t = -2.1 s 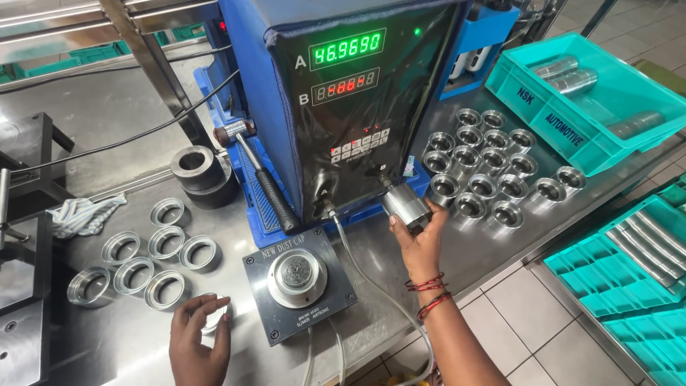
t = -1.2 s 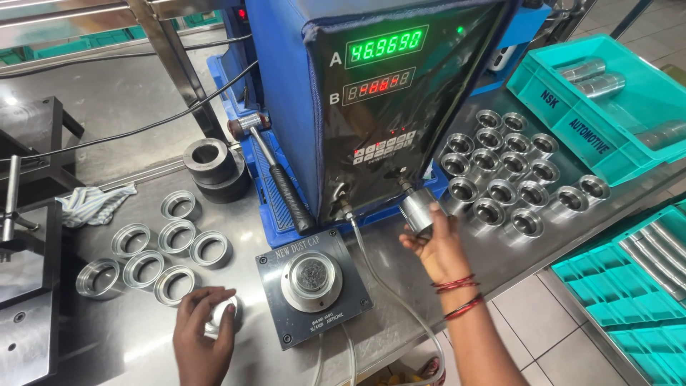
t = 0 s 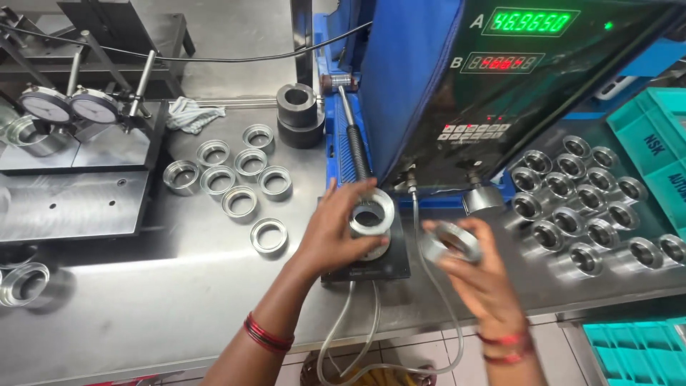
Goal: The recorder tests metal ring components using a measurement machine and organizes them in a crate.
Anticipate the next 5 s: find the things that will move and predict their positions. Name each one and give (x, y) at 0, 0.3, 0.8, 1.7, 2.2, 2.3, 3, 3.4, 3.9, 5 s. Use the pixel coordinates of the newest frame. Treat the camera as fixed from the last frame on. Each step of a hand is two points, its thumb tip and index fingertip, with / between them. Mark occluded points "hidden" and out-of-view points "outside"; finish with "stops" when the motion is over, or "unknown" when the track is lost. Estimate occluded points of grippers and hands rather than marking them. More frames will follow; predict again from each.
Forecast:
shiny metal ring: (371, 213) (266, 240) (276, 255) (259, 225) stops
shiny metal ring: (451, 244) (363, 222) (361, 227) (361, 227) (361, 227) (361, 227) (361, 227) (346, 196) (270, 267) hidden
shiny metal ring: (546, 236) (546, 236) (546, 236) (488, 211) (476, 218) (479, 212) (482, 222) (388, 228) (352, 220) (376, 227)
shiny metal ring: (525, 207) (525, 207) (525, 207) (525, 207) (525, 207) (525, 207) (525, 207) (525, 207) (525, 207) (483, 220)
left hand: (385, 242)/(372, 181) (292, 252)/(257, 206) (278, 276)/(254, 233) (274, 242)/(277, 223) (291, 241)/(291, 225) (324, 246)/(315, 215) (339, 235)/(325, 174) (364, 232)/(336, 151) (289, 287)/(262, 237) (255, 242)/(269, 226)
right hand: (449, 262)/(459, 225) (344, 244)/(363, 197) (484, 236)/(513, 222) (462, 215)/(510, 210) (498, 223)/(479, 219) (485, 221)/(515, 217) (487, 223)/(479, 223) (368, 256)/(388, 200) (354, 246)/(382, 201) (464, 230)/(505, 216)

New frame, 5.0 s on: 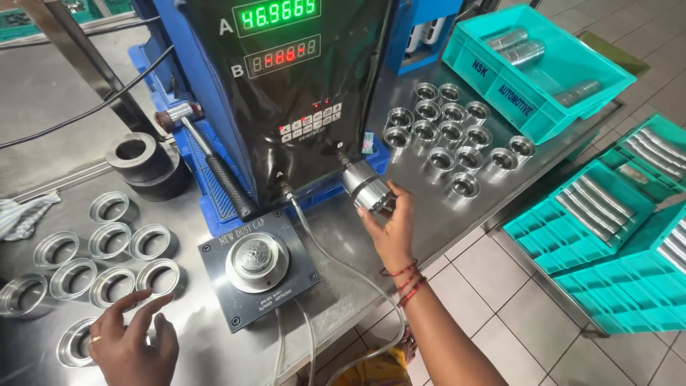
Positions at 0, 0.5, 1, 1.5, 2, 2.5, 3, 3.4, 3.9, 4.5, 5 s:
shiny metal ring: (256, 258) (256, 258) (256, 258) (256, 258) (217, 239) (186, 331) (147, 312) (144, 313) (138, 315) stops
shiny metal ring: (372, 195) (377, 182) (369, 185) (381, 195) (297, 243) (249, 257) (260, 252) (260, 252) (260, 252) (264, 257) (250, 259)
shiny metal ring: (464, 187) (464, 187) (464, 187) (464, 187) (464, 187) (464, 187) (461, 200) (391, 203) (375, 182) (371, 192) (377, 211)
left hand: (159, 323)/(166, 299) (156, 324)/(161, 305) (254, 282)/(207, 247) (215, 262)/(189, 233) (258, 260)/(206, 202) (218, 341)/(171, 309) (168, 318)/(147, 291) (205, 292)/(181, 265) (185, 305)/(163, 280) (298, 276)/(257, 221) (267, 279)/(228, 218)
right hand: (361, 211)/(389, 183) (365, 194)/(393, 176) (372, 189)/(394, 169) (378, 193)/(381, 189) (291, 275)/(293, 212) (252, 284)/(246, 228) (444, 218)/(464, 200) (378, 217)/(402, 192) (360, 197)/(393, 179) (392, 189)/(383, 195) (376, 204)/(370, 205)

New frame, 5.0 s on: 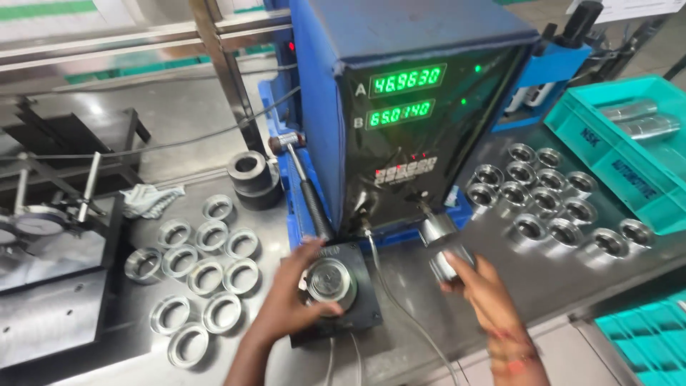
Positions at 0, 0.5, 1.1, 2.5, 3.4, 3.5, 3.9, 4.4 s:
shiny metal ring: (328, 282) (301, 250) (260, 340) (249, 330) (219, 344) stops
shiny metal ring: (451, 264) (357, 272) (330, 278) (330, 278) (330, 278) (330, 278) (340, 280) (330, 275)
shiny metal ring: (528, 227) (528, 227) (528, 227) (454, 238) (444, 235) (444, 233) (453, 239) (453, 272)
left hand: (336, 304)/(315, 239) (332, 279)/(307, 216) (281, 354)/(259, 315) (252, 316)/(256, 299) (273, 299)/(274, 286) (285, 294)/(283, 279) (357, 305)/(335, 244) (345, 302)/(327, 241)
right hand: (453, 256)/(445, 255) (344, 302)/(355, 240) (348, 292)/(366, 243) (433, 251)/(473, 237) (462, 240)/(444, 240) (446, 239)/(476, 226) (483, 242)/(472, 242) (461, 267)/(452, 258)

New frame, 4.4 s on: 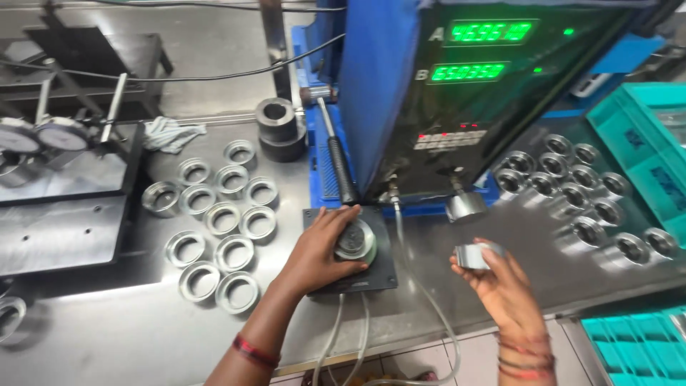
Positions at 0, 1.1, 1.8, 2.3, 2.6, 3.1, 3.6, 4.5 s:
shiny metal ring: (353, 239) (280, 261) (247, 263) (249, 257) stops
shiny metal ring: (475, 256) (363, 239) (363, 239) (363, 239) (363, 239) (363, 239) (363, 239) (352, 241)
shiny metal ring: (586, 231) (590, 241) (490, 257) (488, 240) (483, 220) (482, 220) (474, 216) (474, 238)
left hand: (364, 267)/(355, 205) (285, 277)/(275, 241) (244, 277)/(243, 260) (256, 267)/(257, 253) (254, 269)/(256, 256) (277, 256)/(283, 243) (286, 252)/(290, 242) (355, 270)/(343, 209)
right hand: (485, 252)/(476, 242) (561, 249)/(606, 242) (474, 265)/(513, 250) (468, 247)/(507, 237) (462, 230)/(506, 225) (463, 228)/(486, 219) (497, 220)/(473, 225) (479, 236)/(473, 231)

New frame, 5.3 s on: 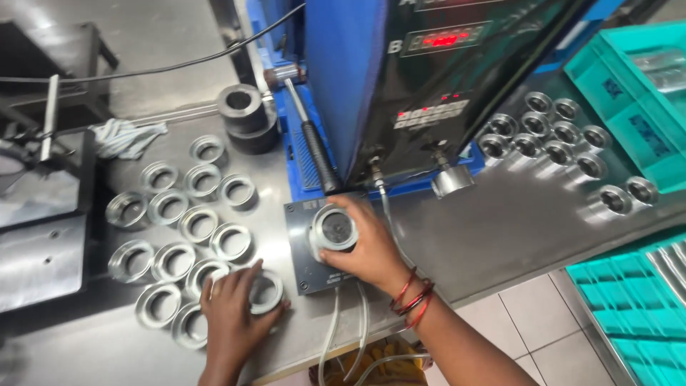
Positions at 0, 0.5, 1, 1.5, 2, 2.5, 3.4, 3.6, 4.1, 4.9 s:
shiny metal ring: (260, 291) hidden hidden hidden hidden hidden (217, 287) stops
shiny metal ring: (334, 228) (342, 227) (342, 227) (342, 227) (342, 227) (342, 227) (344, 230) (340, 221) (261, 270) (269, 227)
shiny metal ring: (613, 199) (613, 199) (572, 217) (471, 255) (467, 203) (466, 187) (468, 236) (421, 230) (343, 223) (333, 227)
shiny metal ring: (641, 191) (641, 191) (607, 204) (494, 216) (494, 216) (494, 216) (494, 216) (494, 216) (494, 216) (475, 211)
right hand: (323, 252)/(331, 198) (483, 229)/(483, 217) (570, 218)/(592, 204) (471, 249)/(489, 240) (446, 217)/(484, 198) (489, 191)/(480, 194) (478, 222)/(466, 217) (412, 253)/(418, 203) (326, 251)/(338, 200) (452, 218)/(482, 197)

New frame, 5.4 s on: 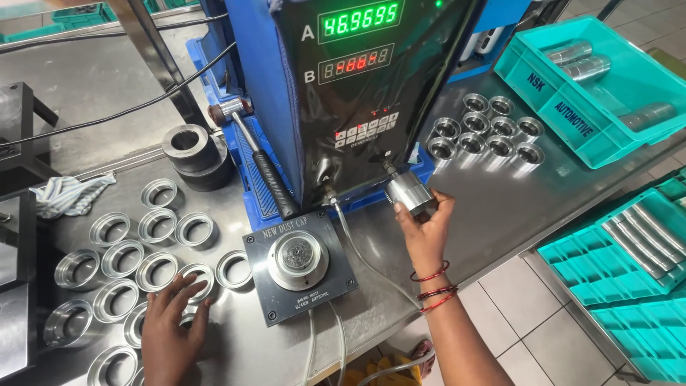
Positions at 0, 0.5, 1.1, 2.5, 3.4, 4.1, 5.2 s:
shiny metal ring: (297, 255) (303, 254) (296, 252) (224, 298) hidden hidden (200, 308)
shiny metal ring: (412, 195) (411, 197) (415, 242) (298, 253) (298, 253) (298, 253) (305, 248)
shiny metal ring: (441, 149) (441, 149) (441, 149) (443, 151) (428, 227) (410, 193) (411, 248)
shiny metal ring: (446, 129) (446, 129) (446, 129) (451, 130) (457, 186) stops
shiny metal ring: (471, 145) (471, 145) (471, 145) (476, 143) (489, 197) stops
left hand: (208, 301)/(203, 284) (322, 278)/(290, 219) (317, 280)/(290, 218) (246, 292)/(217, 263) (219, 300)/(202, 281) (211, 301)/(204, 292) (327, 272)/(300, 210)
right hand: (402, 205)/(429, 193) (437, 193)/(428, 194) (417, 233)/(404, 224) (451, 154)/(456, 139) (416, 242)/(439, 214) (426, 192)/(410, 195) (418, 256)/(405, 222)

